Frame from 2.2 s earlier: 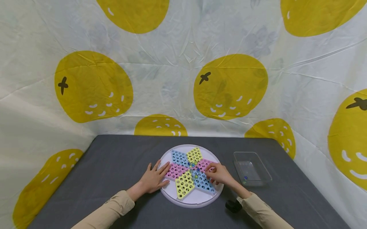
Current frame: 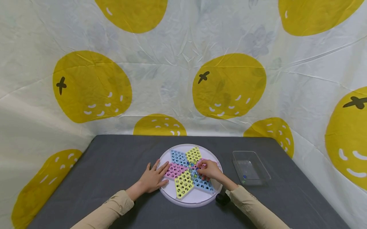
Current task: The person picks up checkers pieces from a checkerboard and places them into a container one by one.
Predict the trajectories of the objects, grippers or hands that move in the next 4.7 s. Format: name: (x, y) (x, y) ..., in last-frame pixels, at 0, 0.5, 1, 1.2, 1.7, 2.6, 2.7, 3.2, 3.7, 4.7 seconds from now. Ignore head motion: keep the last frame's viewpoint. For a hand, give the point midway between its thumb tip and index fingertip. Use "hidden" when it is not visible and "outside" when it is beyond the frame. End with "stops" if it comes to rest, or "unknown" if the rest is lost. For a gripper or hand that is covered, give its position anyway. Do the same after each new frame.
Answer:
blue glass marble: (197, 169) (197, 169) (197, 169) (198, 169) (200, 169) (204, 169) (206, 169) (215, 169) (220, 169) (231, 167)
right hand: (201, 171) (201, 171) (202, 171) (202, 171) (204, 171) (209, 173) (211, 173) (219, 172) (224, 172) (235, 169)

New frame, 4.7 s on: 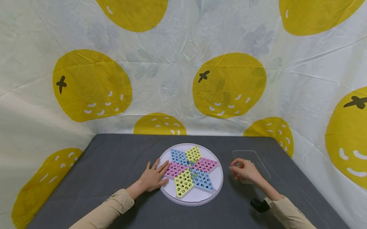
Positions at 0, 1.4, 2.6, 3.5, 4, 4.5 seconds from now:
blue glass marble: (231, 166) (252, 162) (249, 176) hidden hidden hidden
right hand: (234, 168) (256, 165) (260, 165) (254, 166) (248, 166) (241, 167)

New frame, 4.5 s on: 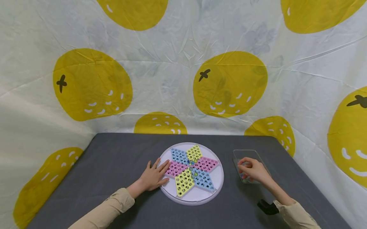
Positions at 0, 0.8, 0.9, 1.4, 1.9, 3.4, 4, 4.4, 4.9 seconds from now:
right hand: (242, 167) (228, 170) (226, 171) (218, 174) (211, 177) (202, 177) stops

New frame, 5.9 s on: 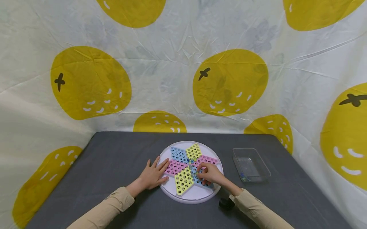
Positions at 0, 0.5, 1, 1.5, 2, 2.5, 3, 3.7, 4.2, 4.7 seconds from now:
yellow glass marble: (197, 173) (200, 174) (204, 174) (211, 172) (221, 169) (228, 169) (231, 166) (242, 165) (248, 163) (253, 161)
right hand: (200, 175) (204, 176) (207, 176) (214, 174) (225, 171) (231, 170) (235, 168) (246, 167) (252, 165) (257, 163)

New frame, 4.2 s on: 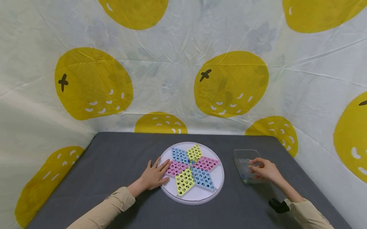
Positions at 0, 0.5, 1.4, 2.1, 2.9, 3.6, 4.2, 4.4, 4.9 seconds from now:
yellow glass marble: (249, 165) (254, 163) (256, 162) (248, 176) stops
right hand: (254, 167) (259, 165) (261, 164) (259, 163) (251, 165) (238, 168) (228, 170) (225, 170) (217, 172)

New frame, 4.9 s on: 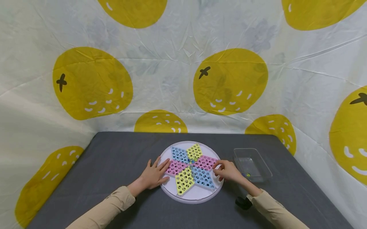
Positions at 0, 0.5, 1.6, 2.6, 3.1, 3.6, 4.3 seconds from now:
right hand: (217, 171) (210, 173) (201, 176) (196, 177) (196, 177) (197, 177) (202, 177)

